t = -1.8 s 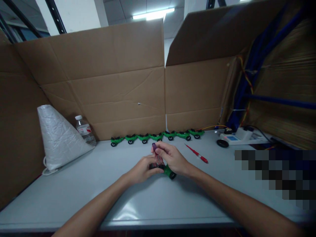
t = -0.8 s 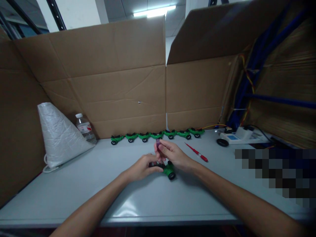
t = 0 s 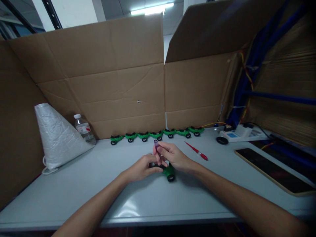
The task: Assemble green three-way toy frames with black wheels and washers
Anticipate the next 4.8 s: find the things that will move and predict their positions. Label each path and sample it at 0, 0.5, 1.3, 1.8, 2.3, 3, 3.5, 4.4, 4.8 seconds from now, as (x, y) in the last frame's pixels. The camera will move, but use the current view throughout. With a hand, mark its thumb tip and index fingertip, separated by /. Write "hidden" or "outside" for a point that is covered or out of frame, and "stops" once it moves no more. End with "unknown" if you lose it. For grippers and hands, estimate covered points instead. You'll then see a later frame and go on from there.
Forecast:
right hand: (157, 148)/(156, 155) (156, 150)/(156, 155) (155, 150)/(154, 157) (155, 150)/(157, 153) (157, 149)/(156, 145) (157, 148)/(155, 147) (158, 145)/(154, 146) (156, 151)/(159, 147) (158, 145)/(155, 148)

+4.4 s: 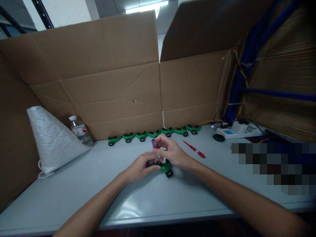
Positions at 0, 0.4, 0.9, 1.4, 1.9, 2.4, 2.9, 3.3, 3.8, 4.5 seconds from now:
green toy frame with black wheels: (165, 167) (165, 167) (165, 167) (165, 168) (165, 168) (165, 168) (160, 164) (146, 148) (141, 147) (141, 151)
purple-handled screwdriver: (156, 148) (155, 147) (157, 147) (156, 147) (155, 147) (155, 148) (157, 143) (167, 135) (160, 142) (157, 150)
left hand: (162, 168)/(161, 165) (161, 169)/(159, 167) (162, 169)/(160, 166) (161, 169)/(159, 167) (162, 169)/(158, 167) (162, 169)/(160, 167) (159, 164)/(159, 160) (146, 146)/(148, 144) (143, 143)/(144, 142) (144, 144)/(147, 145)
right hand: (153, 151)/(155, 147) (154, 145)/(152, 148) (154, 149)/(156, 145) (153, 149)/(156, 146) (155, 145)/(152, 146) (152, 150)/(154, 147) (157, 145)/(157, 144) (163, 135)/(167, 136) (161, 141)/(161, 144) (157, 150)/(158, 155)

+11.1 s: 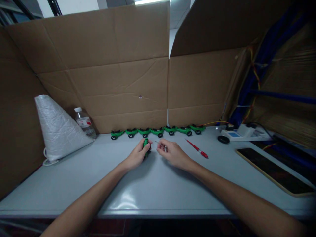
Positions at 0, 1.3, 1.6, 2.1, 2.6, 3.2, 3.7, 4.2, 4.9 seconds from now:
green toy frame with black wheels: (146, 146) (149, 150) (149, 149) (142, 143) (142, 143) (143, 144) (141, 141) stops
purple-handled screwdriver: (162, 147) (161, 149) (161, 147) (166, 145) (167, 148) (163, 143) (159, 145) (156, 150) (157, 148)
small black toy part: hidden (154, 149) (154, 148) (163, 146) (165, 150) (164, 150) hidden hidden hidden
left hand: (151, 144)/(152, 144) (153, 143)/(156, 145) (152, 143)/(154, 144) (143, 136)/(144, 136) (142, 135)/(144, 135) (143, 136)/(144, 138) (146, 138)/(142, 138) (147, 138)/(143, 137) (149, 141)/(148, 136)
right hand: (159, 150)/(159, 152) (156, 153)/(154, 146) (156, 152)/(155, 146) (165, 150)/(164, 146) (170, 152)/(164, 149) (162, 146)/(164, 149) (159, 147)/(159, 153) (156, 150)/(153, 157) (156, 149)/(152, 155)

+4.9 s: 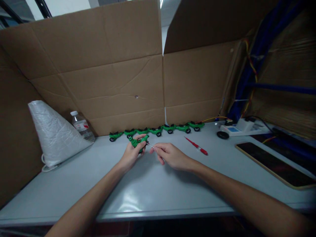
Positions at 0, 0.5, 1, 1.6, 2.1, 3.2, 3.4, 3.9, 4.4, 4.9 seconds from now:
purple-handled screwdriver: (156, 148) (155, 149) (157, 151) (156, 147) (156, 144) (157, 144) (161, 147) (157, 146) (159, 144) (159, 142)
right hand: (154, 149)/(151, 156) (153, 150)/(150, 155) (155, 146)/(156, 157) (158, 150)/(157, 151) (156, 145)/(154, 150) (156, 144)/(159, 150) (157, 145)/(158, 150) (157, 143)/(156, 149) (161, 142)/(157, 141) (160, 143)/(157, 143)

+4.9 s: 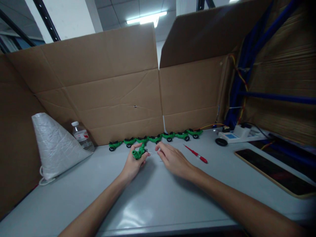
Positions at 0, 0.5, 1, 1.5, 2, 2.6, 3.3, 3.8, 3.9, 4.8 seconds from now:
green toy frame with black wheels: (139, 152) (141, 151) (141, 153) (140, 153) (140, 152) (140, 153) (141, 153) (139, 151) (139, 151) (130, 147)
purple-handled screwdriver: (159, 151) (166, 154) (160, 155) (155, 154) (160, 154) (156, 155) (159, 153) (159, 153) (160, 152) (158, 156)
left hand: (149, 152)/(142, 145) (150, 152)/(143, 144) (150, 154)/(143, 146) (151, 154)/(144, 148) (149, 153)/(141, 143) (150, 155)/(144, 147) (149, 155)/(144, 146) (148, 152)/(142, 144) (148, 152)/(141, 143) (142, 146)/(134, 141)
right hand: (160, 152)/(157, 152) (162, 152)/(160, 151) (160, 153)/(158, 152) (159, 157)/(154, 155) (159, 150)/(156, 152) (161, 157)/(156, 158) (161, 153)/(156, 155) (158, 151)/(155, 146) (158, 152)/(154, 147) (157, 150)/(157, 161)

